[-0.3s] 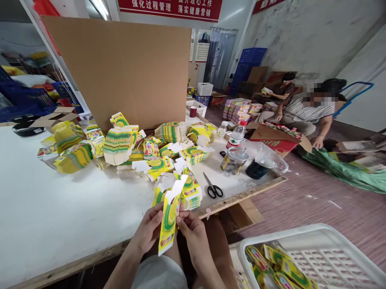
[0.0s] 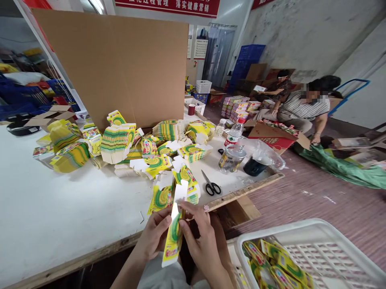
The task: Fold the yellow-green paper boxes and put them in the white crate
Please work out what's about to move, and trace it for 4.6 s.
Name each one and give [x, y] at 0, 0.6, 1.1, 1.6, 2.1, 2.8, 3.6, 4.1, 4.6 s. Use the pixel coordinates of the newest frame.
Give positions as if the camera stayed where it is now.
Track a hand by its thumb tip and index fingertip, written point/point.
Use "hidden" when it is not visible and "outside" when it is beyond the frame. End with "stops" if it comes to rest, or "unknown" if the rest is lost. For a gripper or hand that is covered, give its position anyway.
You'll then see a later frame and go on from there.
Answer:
yellow-green paper box: [175, 226] [183, 225] [188, 248] [189, 246] [191, 250] hidden hidden hidden hidden
yellow-green paper box: [160, 195] [160, 195] [160, 195] [160, 195] [160, 195] [162, 191] [200, 237] [193, 241] [194, 251]
left hand: [174, 215]/[180, 208] [177, 214]/[181, 211] [184, 239]/[186, 221] [188, 236]/[190, 217] [192, 240]/[193, 220] [159, 200]/[155, 197] [192, 242]/[192, 244] [188, 236]/[189, 220] [187, 241]/[197, 234]
right hand: [184, 220]/[182, 206] [186, 221]/[186, 221] [197, 228]/[192, 226] [197, 231]/[193, 216] [198, 232]/[195, 220] [223, 230]/[222, 223] [196, 235]/[195, 229] [195, 246]/[197, 219] [194, 245]/[195, 240]

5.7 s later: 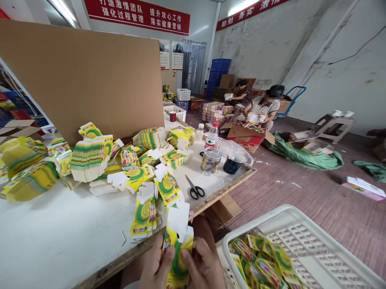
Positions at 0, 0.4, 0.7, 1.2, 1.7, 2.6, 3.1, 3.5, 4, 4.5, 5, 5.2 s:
yellow-green paper box: [178, 253] [181, 251] [186, 261] [182, 261] [182, 258] hidden hidden hidden hidden hidden hidden hidden
yellow-green paper box: [142, 211] [142, 211] [142, 211] [142, 211] [142, 211] [144, 205] [164, 238] [168, 266] [172, 249] [179, 273] [178, 260] [178, 262]
right hand: [185, 248]/[181, 248] [194, 250]/[189, 233] [195, 242]/[190, 237] [187, 244]/[186, 228] [185, 242]/[183, 221] [219, 230]/[221, 221] [174, 244]/[171, 226] [177, 246]/[175, 239] [180, 242]/[178, 249] [187, 246]/[182, 254] [188, 243]/[183, 227] [189, 243]/[184, 228]

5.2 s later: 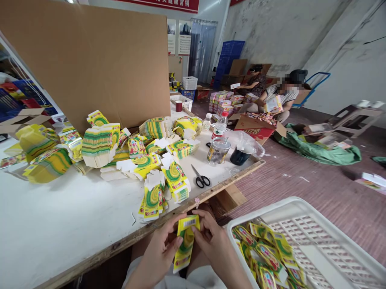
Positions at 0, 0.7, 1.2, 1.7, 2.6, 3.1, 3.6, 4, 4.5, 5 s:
yellow-green paper box: [186, 242] [252, 225] hidden hidden hidden hidden hidden hidden hidden hidden
yellow-green paper box: [151, 197] [151, 197] [151, 193] [145, 196] [174, 244] [175, 251] [179, 234] [188, 255] [188, 245] [186, 246]
left hand: [183, 235]/[186, 215] [162, 205]/[154, 193] [149, 205]/[144, 198] [145, 205]/[141, 205] [171, 233]/[179, 226] [175, 235]/[185, 232] [174, 227]/[168, 205] [182, 253]/[181, 222] [182, 237]/[184, 215] [184, 239]/[183, 216]
right hand: [195, 227]/[190, 213] [235, 218]/[235, 213] unknown

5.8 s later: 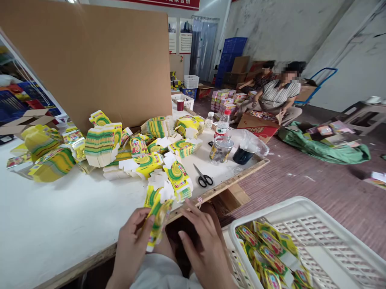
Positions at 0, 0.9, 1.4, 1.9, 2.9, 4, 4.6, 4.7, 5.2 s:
yellow-green paper box: [157, 218] [184, 244] [179, 238] [178, 240] [191, 250] [192, 246] [201, 248] [223, 242] hidden
left hand: [153, 213]/[152, 211] [175, 234]/[187, 231] unknown
right hand: [186, 230]/[181, 213] [191, 233]/[190, 238] [176, 247]/[180, 229] [184, 242]/[192, 212] [198, 233]/[193, 230] [198, 234]/[192, 215] [208, 222]/[204, 223] [230, 221]/[224, 222] [213, 218]/[211, 210]

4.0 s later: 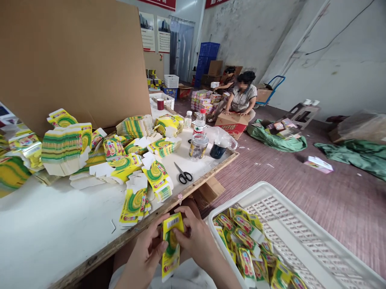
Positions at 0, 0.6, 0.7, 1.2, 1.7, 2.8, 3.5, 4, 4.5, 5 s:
yellow-green paper box: [171, 243] [179, 243] [199, 233] hidden hidden hidden hidden hidden hidden hidden
yellow-green paper box: [133, 202] [133, 202] [133, 202] [133, 198] [151, 218] [161, 239] [164, 244] [165, 247] [166, 245] [166, 244]
left hand: [167, 239]/[169, 216] [173, 234]/[175, 214] [163, 222]/[164, 206] [129, 207]/[125, 205] [148, 228]/[142, 229] [159, 232]/[163, 217] [156, 234]/[157, 218] [158, 238]/[160, 224] [158, 236]/[160, 215] [159, 237]/[158, 209]
right hand: [178, 230]/[172, 213] [185, 217]/[182, 218] [204, 213]/[200, 214] [190, 213]/[188, 206] [157, 230]/[150, 209] [164, 226]/[165, 215] [173, 226]/[168, 211] [170, 231]/[165, 213] [174, 226]/[172, 213] [172, 230]/[170, 208]

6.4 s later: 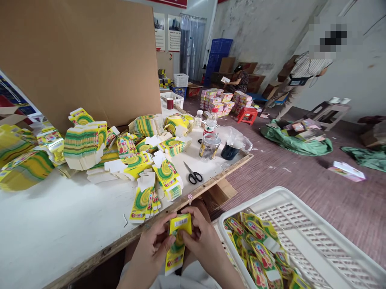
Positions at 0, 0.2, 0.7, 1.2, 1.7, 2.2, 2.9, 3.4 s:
yellow-green paper box: [177, 242] [176, 241] [180, 251] [250, 222] hidden hidden hidden hidden
yellow-green paper box: [141, 199] [141, 199] [141, 199] [141, 199] [140, 193] [173, 224] [174, 241] [171, 237]
left hand: [174, 233]/[176, 213] [173, 231]/[174, 213] [178, 232]/[180, 221] [142, 199]/[133, 193] [135, 200]/[131, 202] [168, 223]/[168, 215] [170, 224]/[182, 226] [171, 224]/[178, 217]
right hand: [186, 232]/[179, 214] [183, 230]/[178, 211] [185, 224]/[180, 224] [237, 208]/[235, 207] [195, 214]/[188, 212] [176, 224]/[170, 213] [183, 218]/[179, 223] [181, 223]/[182, 212]

